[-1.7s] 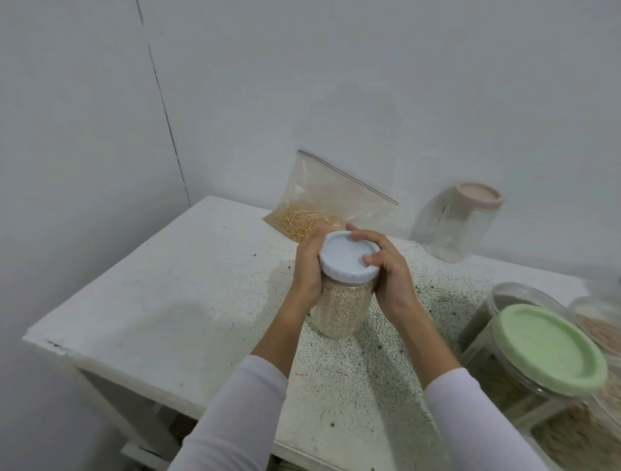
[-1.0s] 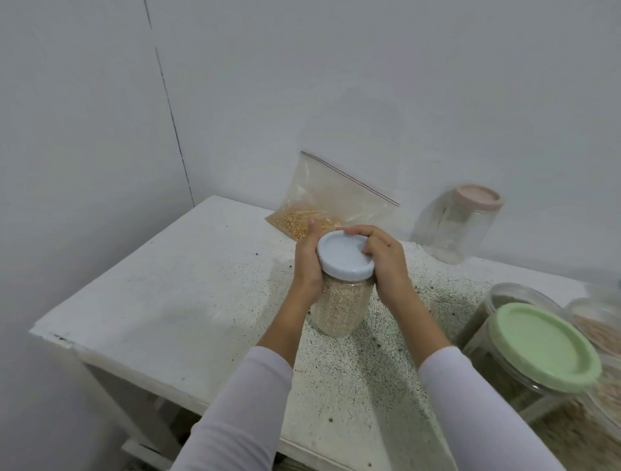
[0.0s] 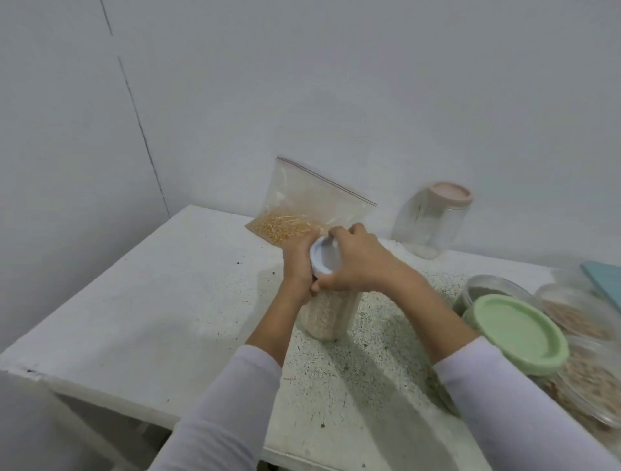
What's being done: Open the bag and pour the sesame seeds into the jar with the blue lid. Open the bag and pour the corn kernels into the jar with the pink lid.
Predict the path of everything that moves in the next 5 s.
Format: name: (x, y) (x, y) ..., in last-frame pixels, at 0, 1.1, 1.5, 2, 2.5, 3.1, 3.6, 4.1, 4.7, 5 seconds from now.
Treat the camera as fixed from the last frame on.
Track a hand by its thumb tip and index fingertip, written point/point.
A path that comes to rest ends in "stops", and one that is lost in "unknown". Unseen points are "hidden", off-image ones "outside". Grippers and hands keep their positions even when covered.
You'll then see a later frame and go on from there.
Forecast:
clear jar of sesame seeds: (330, 305) (432, 294) stops
light blue jar lid: (334, 256) (446, 267) stops
small clear plastic jar: (435, 226) (448, 226) (435, 229) (335, 232) (245, 272) (244, 280) (244, 280) (244, 271) stops
pink jar lid: (450, 193) (466, 190) (450, 192) (328, 187) (227, 228) (215, 232) (221, 235) (290, 216) (327, 294) (321, 287)
left hand: (318, 230)/(330, 243) (389, 220)/(402, 226) (339, 229)/(346, 226) (291, 231)/(287, 215) (263, 275)/(237, 227) (259, 285)/(246, 241) (259, 286)/(237, 230) (255, 282)/(236, 236) (259, 281)/(234, 236) (228, 272)/(206, 226)
right hand: (310, 287)/(326, 231) (442, 205)/(461, 178) (417, 210)/(442, 186) (308, 217)/(323, 177) (200, 248)/(244, 218) (216, 260)/(195, 265) (209, 257)/(204, 215) (291, 200)/(285, 208) (326, 278)/(326, 277) (333, 247)/(334, 237)

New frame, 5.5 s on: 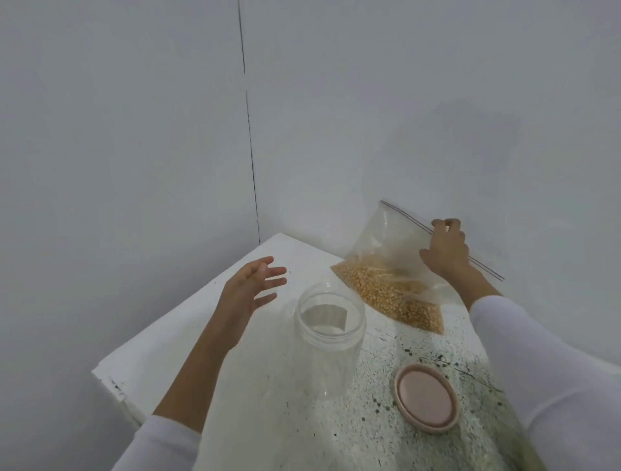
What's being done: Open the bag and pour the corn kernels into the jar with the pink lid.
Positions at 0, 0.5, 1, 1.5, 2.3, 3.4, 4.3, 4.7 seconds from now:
zip bag of corn kernels: (408, 269) (406, 261) (367, 219) (244, 217) (238, 309) (236, 307) (244, 309) (242, 306)
left hand: (269, 264)/(276, 259) (267, 260)/(279, 259) (245, 241)/(255, 239) (209, 225)/(213, 228) (229, 207)/(230, 227) (251, 233)/(251, 239) (232, 238)/(235, 240) (242, 213)/(244, 214)
right hand: (426, 251)/(436, 227) (423, 214)/(414, 225) (368, 146)/(365, 158) (248, 136)/(255, 146) (237, 227)/(243, 228) (248, 233)/(252, 232) (274, 230)/(274, 223) (266, 210)/(258, 210)

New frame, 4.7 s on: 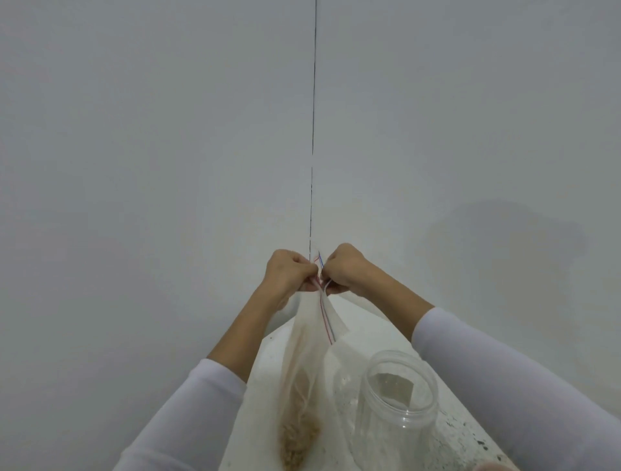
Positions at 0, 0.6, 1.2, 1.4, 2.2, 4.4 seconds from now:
zip bag of corn kernels: (307, 367) (314, 357) (313, 353) (316, 358) (323, 331) (329, 334)
left hand: (310, 275)/(313, 277) (271, 289)/(271, 287) (291, 261)/(276, 243) (319, 270)/(313, 243) (274, 257)/(275, 260) (280, 254)/(279, 272)
right hand: (331, 273)/(324, 273) (364, 278)/(362, 283) (373, 280)/(375, 278) (316, 268)/(329, 278) (367, 272)/(369, 276) outside/(349, 447)

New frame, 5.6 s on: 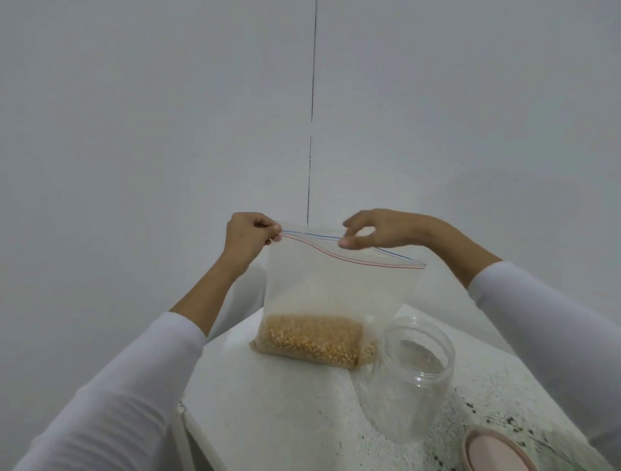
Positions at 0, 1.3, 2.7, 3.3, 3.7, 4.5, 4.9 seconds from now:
zip bag of corn kernels: (330, 297) (321, 211) (317, 182) (323, 186) (326, 185) (319, 206) (317, 210)
left hand: (275, 228)/(279, 230) (264, 225)/(288, 232) (240, 158)/(240, 162) (218, 136)/(227, 144) (221, 121)/(231, 128) (210, 91)/(222, 103) (215, 83)/(222, 93)
right hand: (336, 242)/(344, 247) (306, 126)/(313, 147) (348, 75)/(347, 96) (370, 92)/(368, 109) (384, 111)/(389, 114) (410, 142)/(419, 145) (425, 150)/(420, 159)

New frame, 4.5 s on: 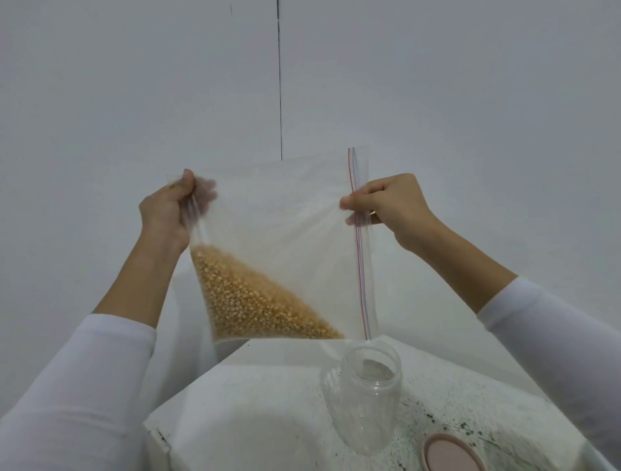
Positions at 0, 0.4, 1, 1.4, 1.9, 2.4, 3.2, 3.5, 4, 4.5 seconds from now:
zip bag of corn kernels: (281, 253) (280, 256) (292, 262) (301, 262) (305, 264) (305, 262) (301, 261) stops
left hand: (196, 172)/(205, 184) (200, 168)/(206, 178) (214, 166)/(221, 174) (224, 159)/(235, 165) (235, 157)/(242, 164) (233, 155)/(238, 161) (239, 154)/(242, 163) (236, 153)/(245, 162) (234, 155)/(237, 164) (232, 155)/(238, 164)
right hand: (342, 205)/(348, 207) (352, 210)/(351, 216) (363, 220)/(365, 216) (374, 224)/(375, 216) (380, 230)/(380, 226) (375, 221)/(377, 219) (363, 220)/(366, 218) (362, 219)/(365, 216) (358, 224)/(358, 221) (364, 223)/(366, 221)

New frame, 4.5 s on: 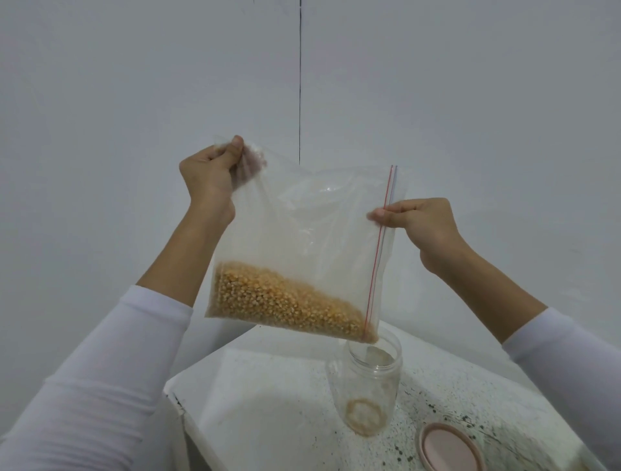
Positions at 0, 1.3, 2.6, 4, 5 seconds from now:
left hand: (245, 142)/(249, 151) (236, 140)/(239, 149) (244, 137)/(249, 147) (260, 136)/(264, 148) (259, 131)/(261, 145)

